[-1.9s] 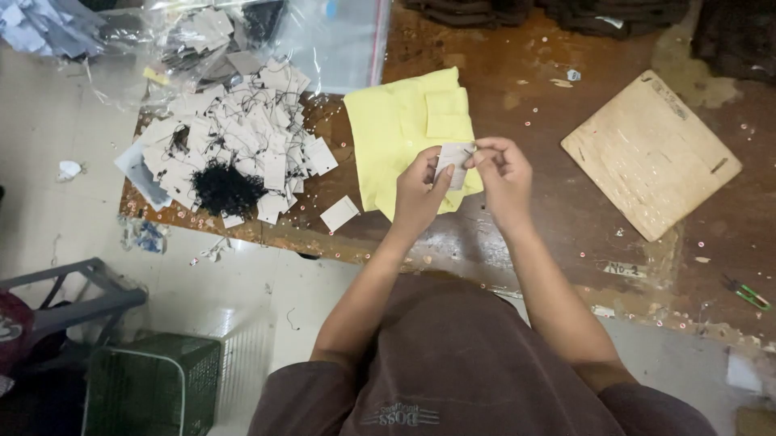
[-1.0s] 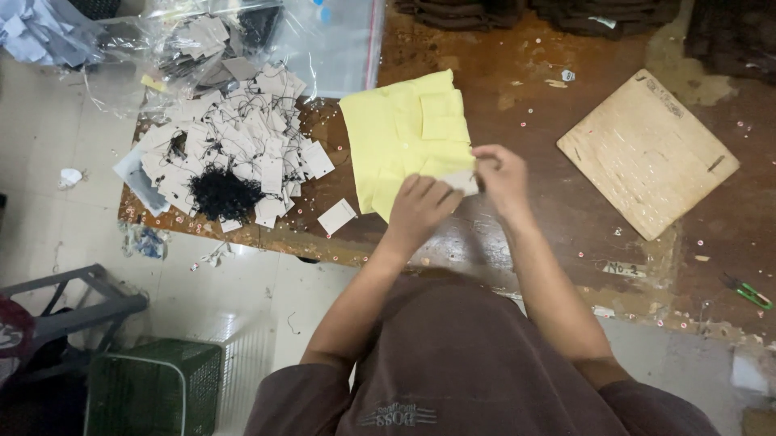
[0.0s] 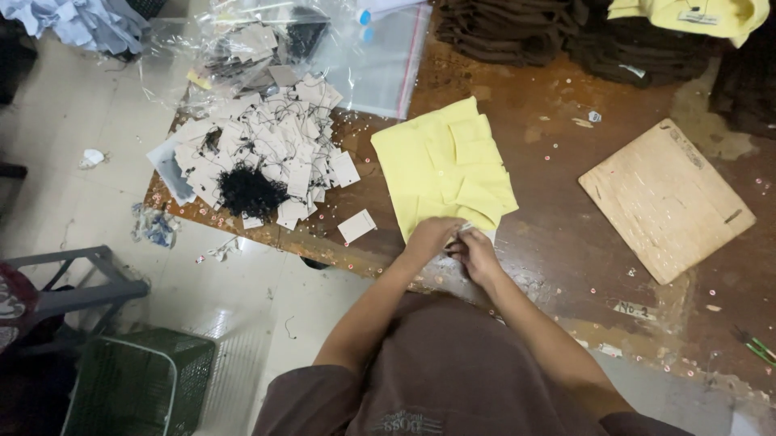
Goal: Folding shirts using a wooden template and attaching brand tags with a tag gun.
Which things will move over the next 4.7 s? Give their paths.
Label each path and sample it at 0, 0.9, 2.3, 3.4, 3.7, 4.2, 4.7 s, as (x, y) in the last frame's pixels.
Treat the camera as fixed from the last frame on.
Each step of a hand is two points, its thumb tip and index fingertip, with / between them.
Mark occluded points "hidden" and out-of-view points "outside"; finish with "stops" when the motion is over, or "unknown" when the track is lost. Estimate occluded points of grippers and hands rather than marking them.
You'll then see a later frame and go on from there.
left hand: (456, 231)/(467, 225) (447, 218)/(434, 195) (459, 229)/(464, 201) (460, 225)/(466, 202) stops
right hand: (458, 234)/(455, 231) (472, 260)/(474, 251) (469, 226)/(466, 224) stops

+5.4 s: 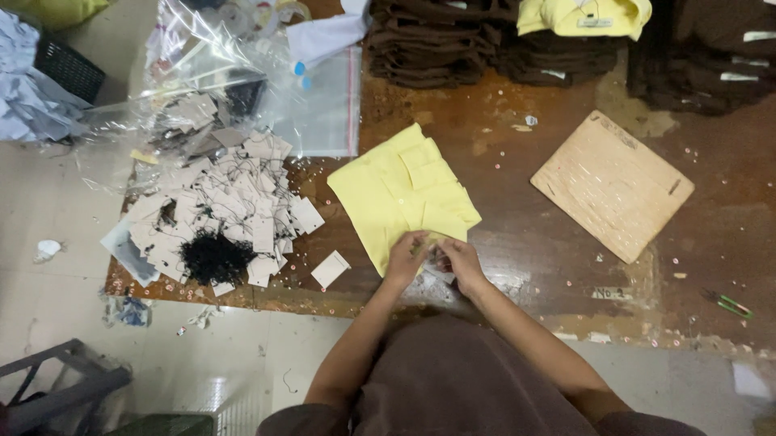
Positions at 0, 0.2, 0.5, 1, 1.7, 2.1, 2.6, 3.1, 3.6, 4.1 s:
folded yellow shirt: (403, 196) (404, 196) (399, 171) (418, 195) (450, 248) (528, 163) outside outside hidden hidden
white paper hang tag: (439, 271) (435, 268) (378, 208) (378, 208) (443, 242) (564, 142) outside hidden hidden hidden
left hand: (428, 246)/(427, 233) (414, 269)/(407, 250) (386, 240)/(383, 218) (378, 254)/(378, 238) (443, 258)/(418, 237) (561, 162)/(529, 134) (569, 48)/(553, 21) (456, 335)/(439, 320) outside outside
right hand: (440, 242)/(437, 246) (433, 281)/(448, 267) (424, 197)/(444, 179) (419, 250)/(429, 227) (497, 238)/(504, 237) (631, 135)/(647, 113) (660, 21)/(680, 5) (463, 337)/(443, 324) outside outside

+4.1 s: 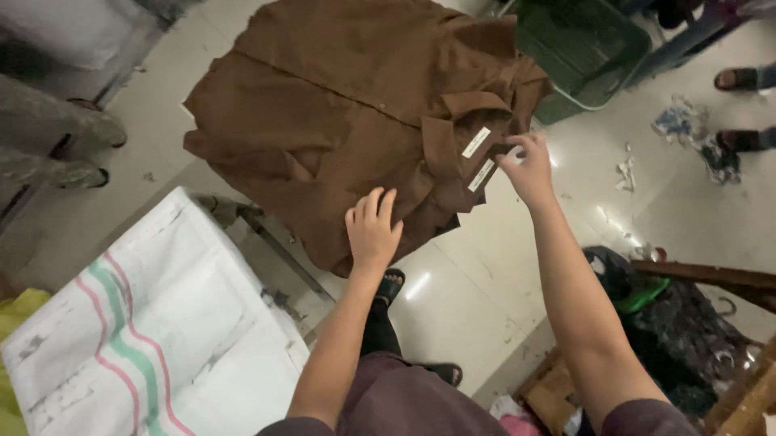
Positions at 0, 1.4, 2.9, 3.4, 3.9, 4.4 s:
brown long-sleeved shirt: (358, 121) (378, 63) outside outside outside outside
left hand: (397, 222)/(392, 192) (406, 203)/(408, 184) outside outside outside outside
right hand: (499, 155)/(507, 139) (545, 101)/(557, 66) outside outside outside outside

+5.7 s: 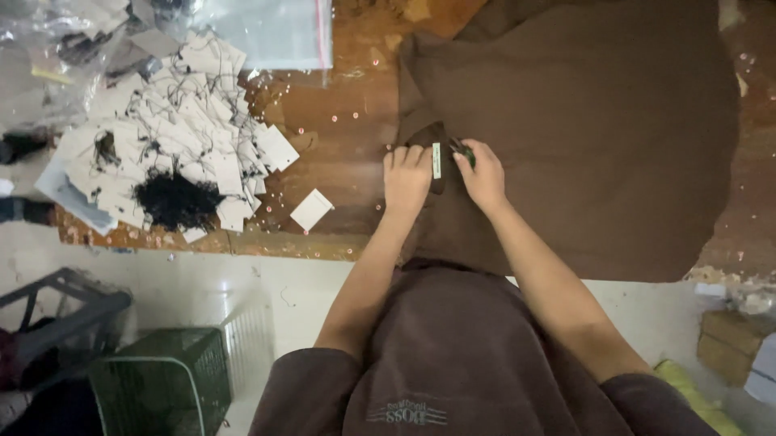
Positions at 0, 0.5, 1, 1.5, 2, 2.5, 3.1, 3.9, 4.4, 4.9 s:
brown long-sleeved shirt: (564, 151) (558, 143) (562, 143) (563, 145) (561, 145) (564, 148) (568, 153) (569, 151) (577, 142) (577, 143)
green thread snips: (463, 151) (469, 160) (463, 151) (464, 153) (453, 146) (448, 144) (446, 142) (437, 139) (637, 187) (760, 214)
left hand: (429, 160)/(429, 153) (442, 135)/(437, 133) (444, 137)/(437, 131) (445, 127)/(438, 131) (443, 126)/(441, 126) (442, 128)/(439, 127) (446, 123)/(440, 125) (442, 123)/(437, 126) (372, 136)/(345, 116) (416, 158)/(412, 137)
right hand: (458, 153)/(465, 142) (460, 157)/(467, 148) (456, 147)/(465, 139) (457, 149)/(467, 141) (446, 141)/(455, 132) (446, 140)/(453, 131) (449, 139)/(458, 130) (445, 142)/(453, 138) (647, 184)/(665, 180) (646, 189)/(666, 182)

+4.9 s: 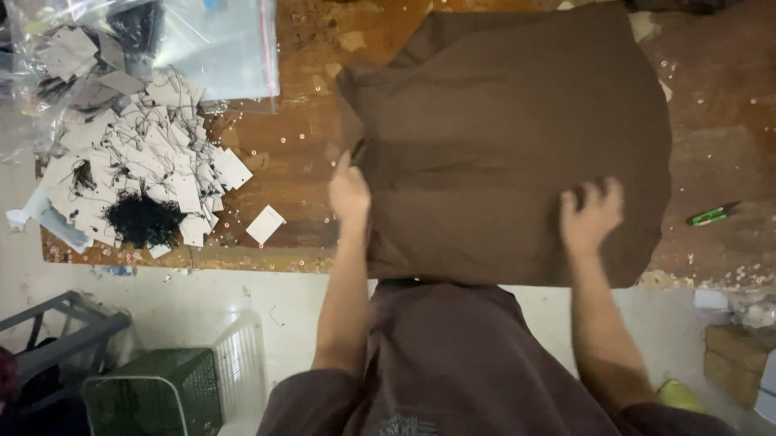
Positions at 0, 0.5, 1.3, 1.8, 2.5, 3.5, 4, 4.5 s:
brown long-sleeved shirt: (509, 151) (491, 158) (502, 159) (507, 143) (495, 165) (495, 165) (495, 165) (502, 180)
wooden folding board: (664, 91) (664, 91) (664, 91) (664, 91) (722, 82) (348, 187) (329, 167) (329, 167)
left hand: (351, 170)/(347, 151) (338, 186)/(333, 166) (465, 41)/(459, 13) (451, 55)/(453, 36) (390, 169)/(383, 146) (292, 215)/(279, 199) (279, 224)/(263, 213) (366, 300)/(358, 289)
right hand: (571, 192)/(588, 184) (486, 189)/(505, 167) (555, 160)/(569, 158) (650, 57)/(666, 59) (698, 144)/(694, 137) (375, 139)/(377, 123) (554, 277)/(569, 276) (540, 302)/(528, 287)

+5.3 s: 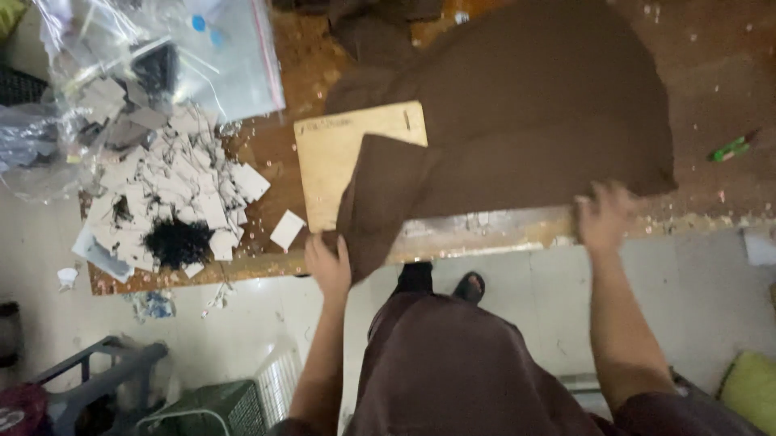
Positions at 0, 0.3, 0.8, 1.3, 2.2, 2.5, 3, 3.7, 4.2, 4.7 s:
brown long-sleeved shirt: (515, 127) (510, 120) (488, 107) (503, 109) (499, 144) (491, 145) (486, 139) (496, 143) stops
left hand: (340, 232)/(321, 225) (359, 233)/(349, 234) (397, 171)/(391, 156) (359, 120)/(351, 126) (386, 158)/(383, 154) (385, 165)/(383, 159) (351, 162)/(350, 147) (370, 179)/(371, 187) (462, 157)/(451, 132) (621, 144)/(626, 118)
right hand: (584, 190)/(599, 180) (501, 196)/(515, 166) (481, 15)/outside (616, 60)/(611, 41) (594, 134)/(604, 116) (429, 54)/(446, 40) (464, 232)/(453, 191) (424, 151)/(436, 119) (498, 102)/(501, 77) (698, 79)/(712, 57)

